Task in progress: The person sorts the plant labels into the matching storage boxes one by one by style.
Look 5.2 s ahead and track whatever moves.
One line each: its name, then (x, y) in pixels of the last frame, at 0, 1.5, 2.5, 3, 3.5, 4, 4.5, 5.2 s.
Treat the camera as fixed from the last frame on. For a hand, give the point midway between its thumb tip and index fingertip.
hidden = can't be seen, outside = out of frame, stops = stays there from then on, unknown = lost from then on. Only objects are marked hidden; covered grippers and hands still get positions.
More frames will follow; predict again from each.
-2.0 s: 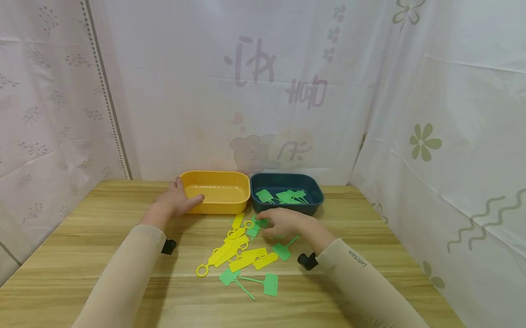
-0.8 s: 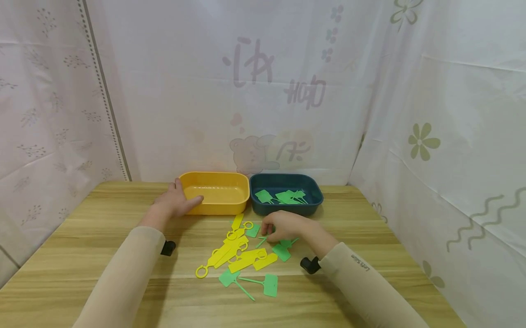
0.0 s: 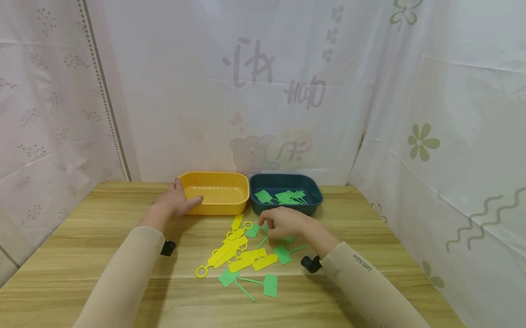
green T-shaped plant label: (288, 239) (261, 198) (282, 197) hidden hidden hidden hidden hidden
right hand: (273, 230) (279, 198) (289, 187) (289, 191) (289, 199) (292, 218) (299, 242) (304, 252)

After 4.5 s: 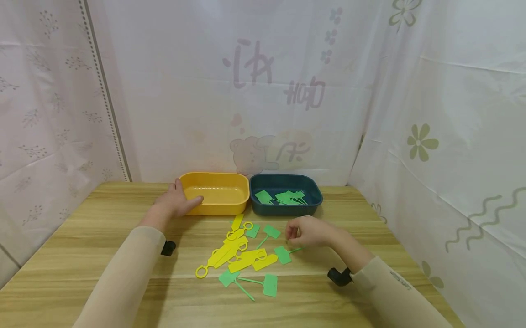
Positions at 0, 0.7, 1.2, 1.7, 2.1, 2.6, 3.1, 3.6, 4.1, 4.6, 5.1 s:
green T-shaped plant label: (284, 254) (283, 254) (280, 240) (278, 234) (276, 214) (277, 191) (282, 174) (288, 170) (295, 172) (288, 196) hidden
right hand: (298, 242) (303, 252) (300, 245) (297, 237) (294, 220) (295, 198) (296, 183) (303, 179) (309, 180) (310, 184) (304, 189)

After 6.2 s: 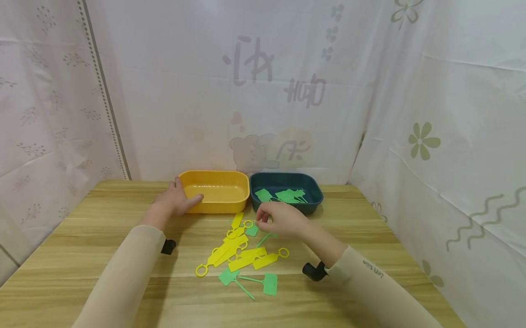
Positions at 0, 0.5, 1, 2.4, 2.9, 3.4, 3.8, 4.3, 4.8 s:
green T-shaped plant label: (269, 283) (269, 283) (269, 285) (272, 285) (270, 255) (268, 226) (267, 204) (280, 184) (292, 180)
right hand: (267, 225) (259, 263) (258, 280) (262, 282) (263, 271) (261, 245) (271, 207) (286, 185) (298, 180)

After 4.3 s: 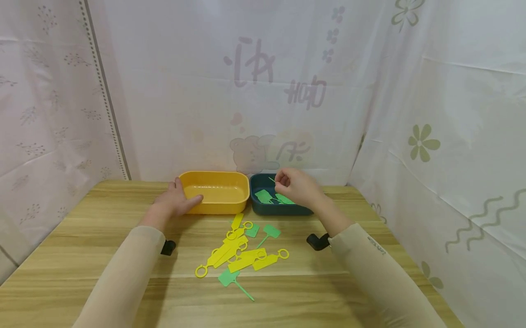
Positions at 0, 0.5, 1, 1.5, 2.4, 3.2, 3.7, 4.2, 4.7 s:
green T-shaped plant label: (280, 185) (293, 181) (288, 196) hidden hidden hidden hidden hidden hidden
green T-shaped plant label: (270, 232) (270, 232) (270, 232) (270, 232) (270, 232) (268, 232) (268, 230) (268, 229) (263, 213)
right hand: (286, 186) (299, 181) (298, 184) (290, 193) (275, 233) (273, 238) (272, 233) (272, 233) (266, 219)

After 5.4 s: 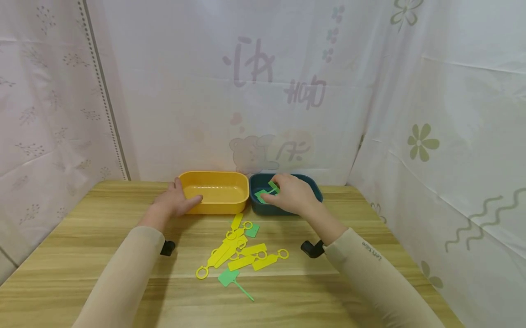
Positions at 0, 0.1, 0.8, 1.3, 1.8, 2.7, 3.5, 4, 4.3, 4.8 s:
green T-shaped plant label: (273, 187) (277, 185) (294, 183) (293, 190) hidden hidden hidden hidden hidden hidden
right hand: (276, 191) (279, 188) (298, 184) (302, 187) (302, 189) (281, 198) (260, 221) (262, 234) (267, 235) (273, 238)

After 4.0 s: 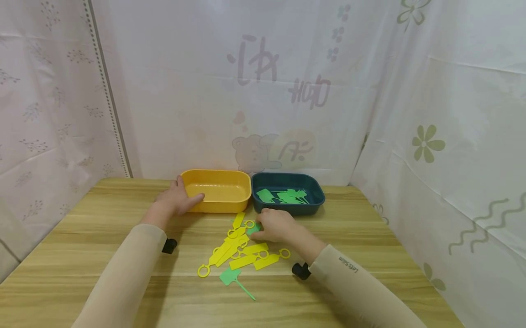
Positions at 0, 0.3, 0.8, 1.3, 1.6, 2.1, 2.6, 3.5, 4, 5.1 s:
green T-shaped plant label: (254, 230) (258, 232) (262, 237) (262, 236) (262, 235) (262, 235) (261, 235) (263, 235) (266, 232) (266, 196)
right hand: (264, 233) (269, 235) (275, 238) (273, 239) (274, 238) (274, 238) (274, 238) (271, 240) (273, 238) (280, 199)

